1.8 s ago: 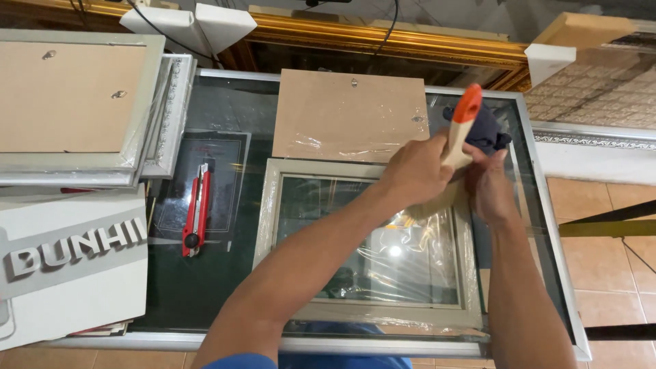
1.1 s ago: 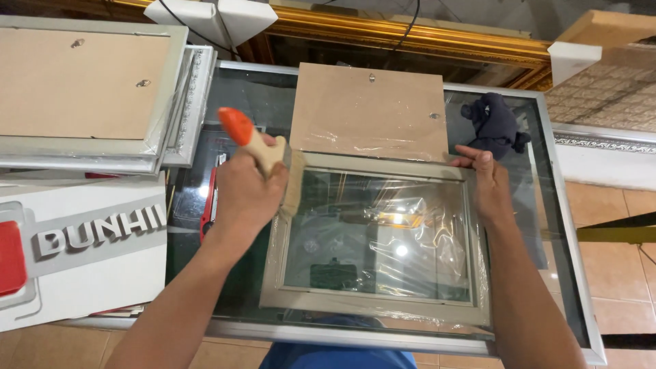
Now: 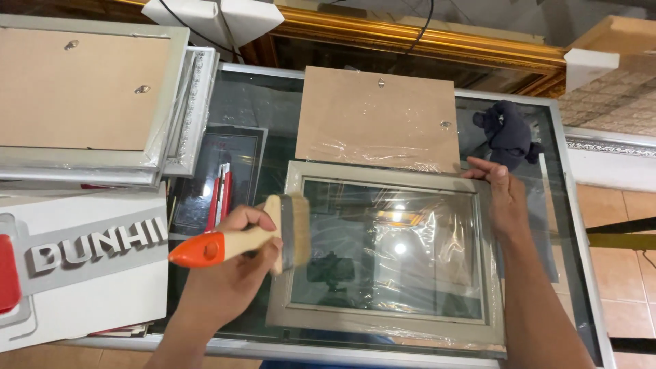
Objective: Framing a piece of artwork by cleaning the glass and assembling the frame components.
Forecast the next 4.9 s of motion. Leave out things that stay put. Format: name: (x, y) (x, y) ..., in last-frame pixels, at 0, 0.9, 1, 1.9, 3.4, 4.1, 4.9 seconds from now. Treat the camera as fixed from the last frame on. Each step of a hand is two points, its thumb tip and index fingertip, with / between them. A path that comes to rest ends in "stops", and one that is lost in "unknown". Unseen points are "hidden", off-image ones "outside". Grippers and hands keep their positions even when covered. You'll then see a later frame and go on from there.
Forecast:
wide paintbrush with orange-tipped handle: (251, 240) (297, 264) (316, 270) (395, 278) (515, 224) (492, 218) (397, 281)
left hand: (278, 246)/(271, 232) (286, 287)/(313, 260) (310, 281)/(333, 269) (381, 307)/(399, 292) (506, 226)/(504, 215) (293, 163)/(291, 159) (289, 163)/(287, 165)
right hand: (500, 166)/(472, 163) (495, 162)/(470, 160) (494, 162)/(465, 160) (491, 164)/(462, 161) (495, 179)/(475, 150) (468, 213)/(465, 194) (397, 278)/(371, 252)

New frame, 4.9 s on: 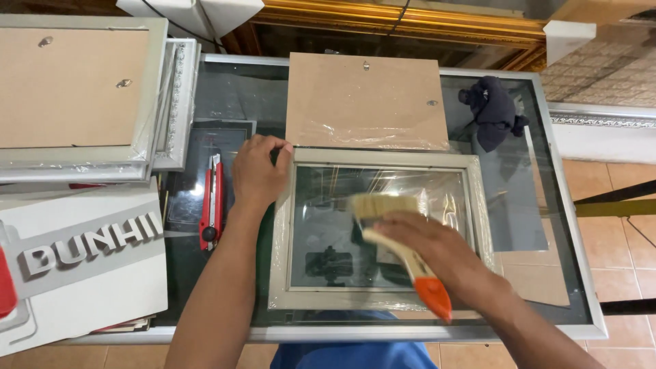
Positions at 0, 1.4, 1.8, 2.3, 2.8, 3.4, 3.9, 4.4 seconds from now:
wide paintbrush with orange-tipped handle: (402, 248) (537, 217) stops
dark navy cleaning cloth: (492, 112) (492, 112) (481, 97) (450, 190) (340, 181) (335, 194) (446, 200) (385, 197)
right hand: (399, 252)/(373, 229) (534, 207)/(555, 197) (467, 105)/(479, 86) (445, 204)/(447, 189) (321, 206)/(323, 172) (302, 211)/(300, 178) (427, 205)/(442, 179) (370, 219)/(377, 184)

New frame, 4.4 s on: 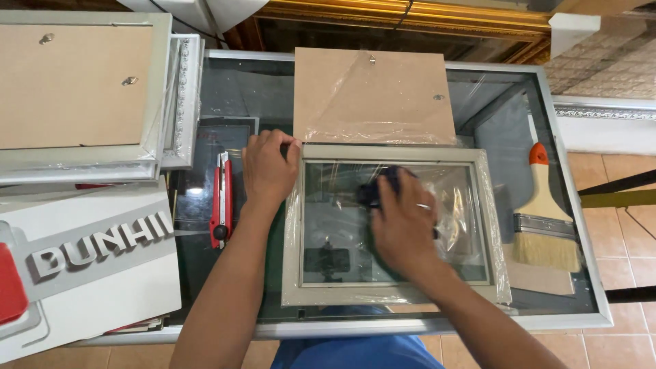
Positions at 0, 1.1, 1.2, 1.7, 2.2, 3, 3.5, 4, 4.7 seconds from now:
dark navy cleaning cloth: (392, 193) (379, 183) (388, 180) (390, 198) (458, 188) (379, 196) (345, 196) (452, 197) (372, 190)
left hand: (297, 144)/(292, 148) (364, 188)/(369, 172) (363, 181)/(354, 155) (405, 221)/(386, 167) (292, 145)/(293, 133) (292, 147)/(293, 150) (294, 147)/(293, 150) (300, 149)/(292, 150) (300, 147)/(293, 149)
right hand: (377, 216)/(383, 180) (385, 204)/(390, 177) (387, 194)/(400, 175) (391, 209)/(406, 172) (451, 181)/(466, 163) (376, 213)/(393, 179) (347, 208)/(349, 176) (450, 209)/(453, 183) (374, 203)/(375, 178)

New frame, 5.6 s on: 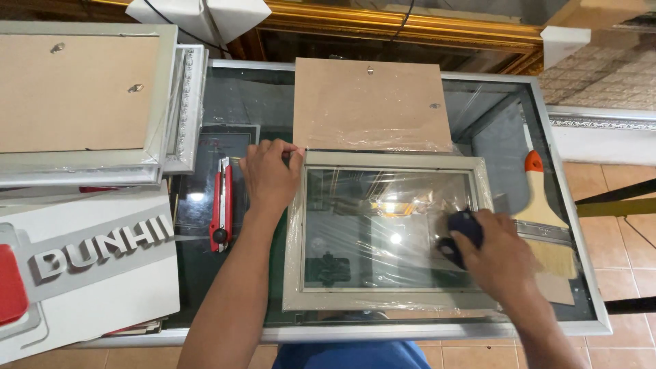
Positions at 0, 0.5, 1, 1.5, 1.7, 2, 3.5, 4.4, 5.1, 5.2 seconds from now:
dark navy cleaning cloth: (463, 235) (325, 227) (404, 252) (326, 186) (343, 183) (470, 192) (434, 231) (334, 187) (318, 197) (320, 181)
right hand: (460, 237)/(474, 219) (321, 237)/(333, 216) (418, 271)/(396, 243) (328, 200)/(328, 178) (347, 198)/(345, 173) (473, 197)/(468, 181) (433, 241)/(444, 210) (337, 197)/(347, 176) (325, 210)/(328, 192) (327, 187)/(330, 169)

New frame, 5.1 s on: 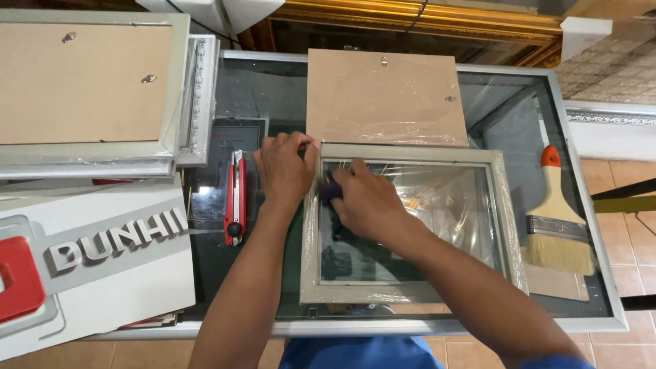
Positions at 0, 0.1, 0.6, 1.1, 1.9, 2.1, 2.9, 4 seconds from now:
dark navy cleaning cloth: (332, 192) (334, 176) (477, 191) (337, 185) (488, 215) (485, 223) (431, 201) (475, 204)
left hand: (316, 147)/(311, 147) (319, 145)/(311, 146) (327, 149)/(312, 146) stops
right hand: (339, 206)/(342, 187) (341, 182)/(345, 164) (477, 188)/(493, 179) (340, 191)/(343, 165) (478, 243)/(499, 225) (485, 261)/(499, 194) (417, 214)/(439, 196) (468, 197)/(491, 201)

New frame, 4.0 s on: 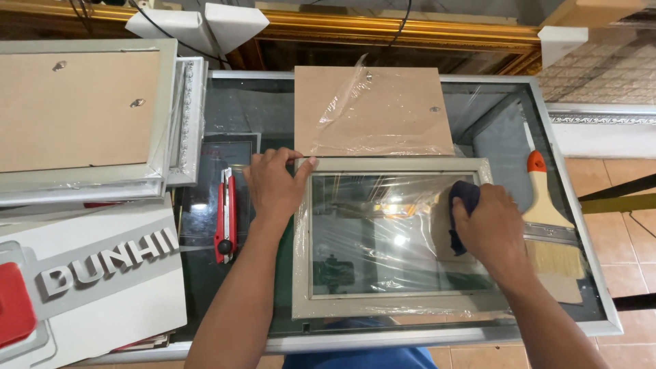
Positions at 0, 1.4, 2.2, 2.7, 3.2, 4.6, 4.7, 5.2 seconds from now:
dark navy cleaning cloth: (463, 207) (338, 241) (358, 199) (448, 188) (342, 185) (408, 248) (392, 207) (381, 263)
right hand: (455, 200)/(479, 203) (336, 259)/(335, 227) (358, 211)/(365, 186) (444, 188)/(455, 173) (343, 199)/(346, 176) (412, 269)/(393, 246) (397, 220)/(388, 200) (387, 283)/(362, 261)

